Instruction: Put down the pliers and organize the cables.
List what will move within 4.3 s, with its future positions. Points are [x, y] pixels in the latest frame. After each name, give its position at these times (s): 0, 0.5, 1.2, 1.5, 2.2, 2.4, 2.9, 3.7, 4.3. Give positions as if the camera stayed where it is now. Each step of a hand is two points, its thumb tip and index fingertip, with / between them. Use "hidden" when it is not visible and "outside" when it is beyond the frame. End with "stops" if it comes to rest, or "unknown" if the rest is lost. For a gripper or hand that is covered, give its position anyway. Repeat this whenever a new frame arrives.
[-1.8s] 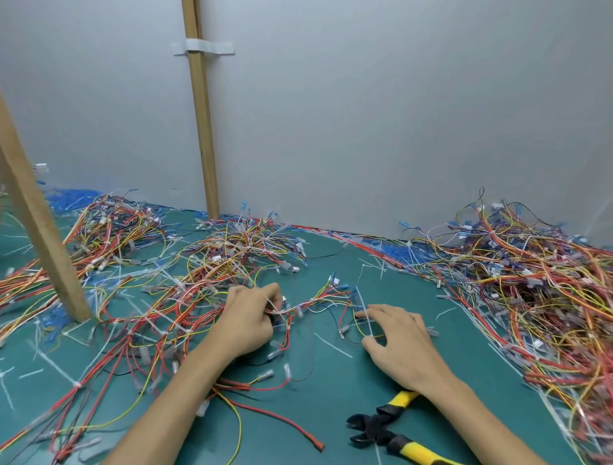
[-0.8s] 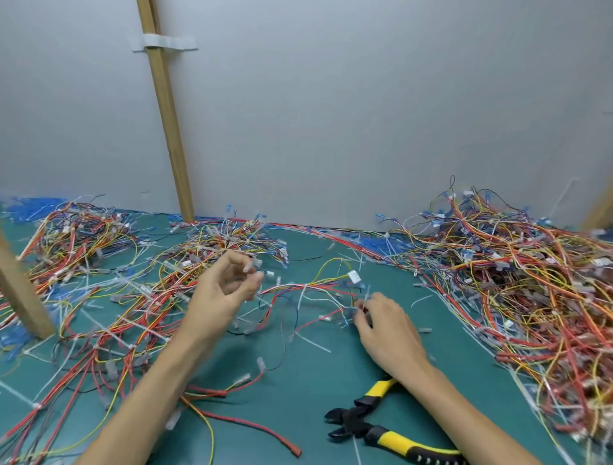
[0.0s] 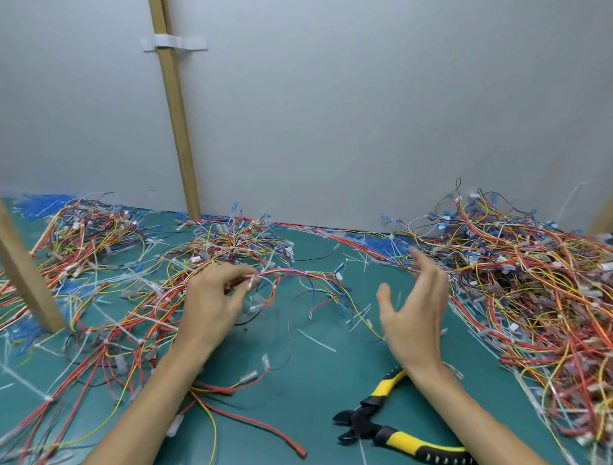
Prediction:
red and yellow wire harness with connectors and white zip ties: [270, 272] [268, 310] [271, 278] [272, 279] [288, 297] [292, 285] [380, 264] [389, 224] [412, 218]
left hand: [255, 281]/[256, 274] [262, 301]/[264, 295] [231, 286]/[240, 280] [231, 284]/[228, 261] [203, 285]/[190, 246] [208, 287]/[203, 251] [208, 286]/[211, 262] [305, 308]/[303, 296] [316, 285]/[313, 314]
right hand: [386, 284]/[409, 252] [269, 294]/[281, 307] [302, 270]/[306, 275] [308, 267]/[311, 274] [335, 286]/[347, 297] [356, 271]/[362, 287] [446, 269]/[444, 284] [450, 223]/[449, 231] [482, 226]/[476, 215]

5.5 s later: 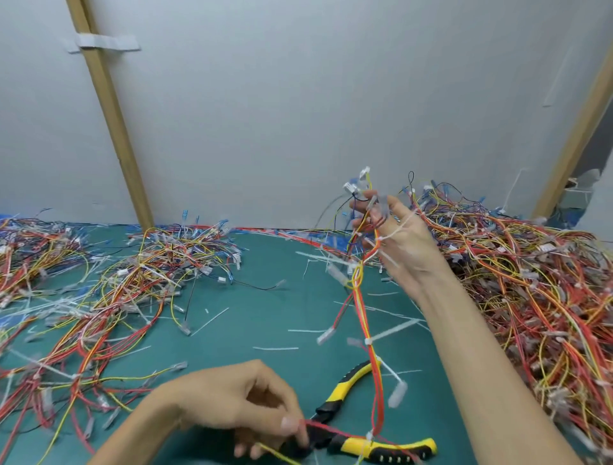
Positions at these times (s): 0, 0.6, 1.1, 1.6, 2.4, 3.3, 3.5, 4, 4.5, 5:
red and yellow wire harness with connectors and white zip ties: [357, 288] [342, 328] [336, 350] [344, 355] [353, 366] [363, 368] [367, 369] [363, 358] [363, 360] [356, 351]
left hand: [303, 421]/[306, 436] [275, 302]/[275, 292] [327, 285]/[327, 282] [322, 295]/[311, 297] [335, 296]/[327, 299] [294, 282]/[297, 282] [294, 279]/[280, 266] [297, 280]/[295, 276] [304, 289]/[305, 296] [264, 270]/[268, 277]
right hand: [369, 207]/[363, 194] [338, 277]/[340, 261] [328, 303]/[331, 282] [341, 288]/[344, 291] [341, 291]/[348, 300] [350, 277]/[347, 280] [351, 278]/[347, 283] [369, 271]/[365, 283] [368, 271]/[364, 283] [363, 284]/[346, 273]

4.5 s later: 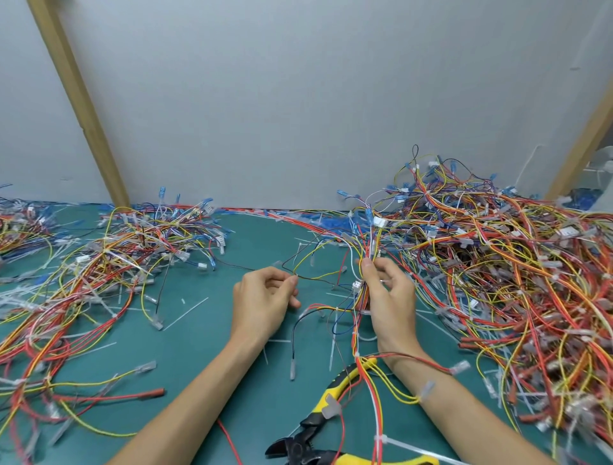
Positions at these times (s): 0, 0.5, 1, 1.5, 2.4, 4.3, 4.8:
red and yellow wire harness with connectors and white zip ties: [357, 357] [350, 347] [345, 341] [323, 323] [321, 312] [308, 305] [340, 295]
left hand: [293, 277]/[294, 285] [248, 255]/[253, 263] [303, 262]/[285, 256] [315, 289]/[316, 305] [302, 285]/[305, 288] [304, 274]/[300, 269] [335, 289]/[335, 296]
right hand: [366, 258]/[361, 271] [359, 272]/[341, 259] [343, 280]/[340, 252] [341, 279]/[337, 260] [323, 309]/[316, 296] [324, 281]/[327, 293] [350, 268]/[345, 274]

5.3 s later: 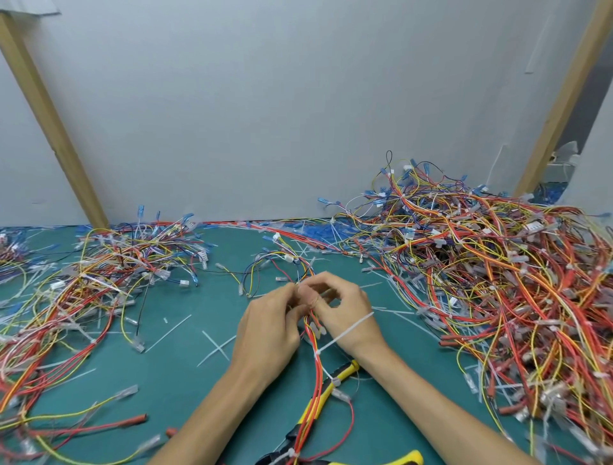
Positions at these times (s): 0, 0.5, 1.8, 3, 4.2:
red and yellow wire harness with connectors and white zip ties: [310, 326] [311, 327] [328, 316] [303, 300] [349, 284]
left hand: [298, 307]/[301, 309] [304, 308]/[303, 312] [328, 314]/[332, 333] [305, 294]/[304, 301] [291, 289]/[307, 292]
right hand: [297, 287]/[299, 292] [308, 293]/[309, 298] [333, 273]/[336, 279] [307, 287]/[310, 290] [364, 265]/[360, 271]

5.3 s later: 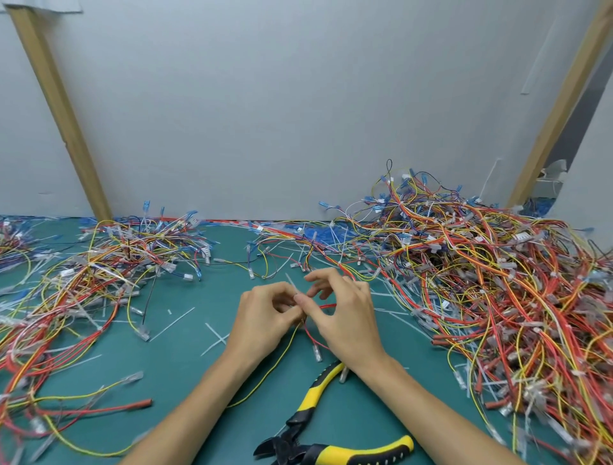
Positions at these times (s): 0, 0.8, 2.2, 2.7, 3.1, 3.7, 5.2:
red and yellow wire harness with connectors and white zip ties: [330, 268] [335, 266] [321, 314] [333, 318] [368, 305] [358, 309] [359, 319]
left hand: [299, 310]/[303, 310] [318, 316]/[307, 320] [282, 326]/[280, 331] [282, 327]/[281, 332] [281, 330]/[279, 334] [282, 329]/[280, 334] [286, 292]/[282, 281]
right hand: [295, 293]/[305, 284] [317, 298]/[318, 300] [315, 292]/[327, 305] [330, 297]/[334, 314] [364, 288]/[350, 267] [357, 273]/[352, 254] [363, 293]/[374, 274]

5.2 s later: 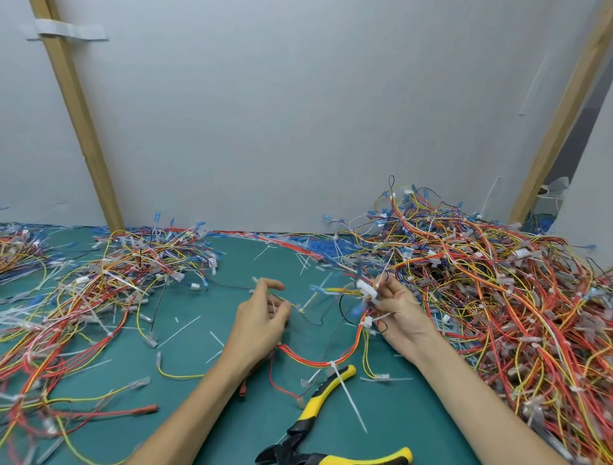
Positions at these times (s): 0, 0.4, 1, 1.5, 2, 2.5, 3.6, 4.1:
red and yellow wire harness with connectors and white zip ties: [360, 331] [358, 334] [353, 321] [355, 319] [354, 317] [345, 317] [292, 268] [278, 293]
left hand: [289, 303]/[286, 292] [295, 312]/[291, 291] [276, 289]/[258, 267] [264, 283]/[254, 275] [293, 293]/[279, 302] [279, 271]/[279, 269] [281, 161]/[290, 174] [298, 206]/[297, 215]
right hand: [365, 306]/[375, 287] [365, 305]/[374, 285] [367, 297]/[372, 277] [367, 296]/[370, 272] [365, 292]/[365, 267] [356, 291]/[355, 263] [373, 145]/[363, 143] [326, 207]/[321, 216]

